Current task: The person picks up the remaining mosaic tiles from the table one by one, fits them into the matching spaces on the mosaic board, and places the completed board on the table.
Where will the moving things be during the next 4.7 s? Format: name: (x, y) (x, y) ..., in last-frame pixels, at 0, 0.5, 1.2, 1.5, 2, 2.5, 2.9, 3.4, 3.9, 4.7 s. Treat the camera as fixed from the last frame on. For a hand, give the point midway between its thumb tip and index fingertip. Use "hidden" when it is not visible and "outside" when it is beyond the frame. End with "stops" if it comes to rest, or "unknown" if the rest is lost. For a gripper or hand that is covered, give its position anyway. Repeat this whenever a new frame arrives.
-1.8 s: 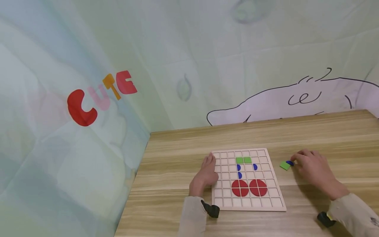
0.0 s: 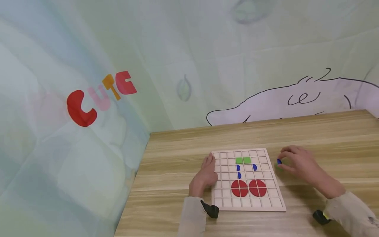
blue semicircle tile: (279, 161) (267, 167) (257, 174) stops
right hand: (270, 163) (257, 169) (248, 175) (247, 176) (247, 175) (252, 168) (259, 164) (270, 164) (276, 167) (273, 163)

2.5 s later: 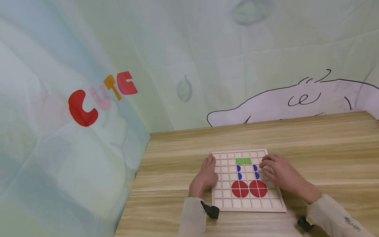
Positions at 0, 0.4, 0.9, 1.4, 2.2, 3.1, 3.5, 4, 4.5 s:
green square tile: hidden hidden (281, 165) (281, 166) (278, 163) (259, 160) (255, 160) stops
right hand: (253, 169) (260, 164) (271, 165) (276, 167) (273, 164) (254, 161) (250, 160) stops

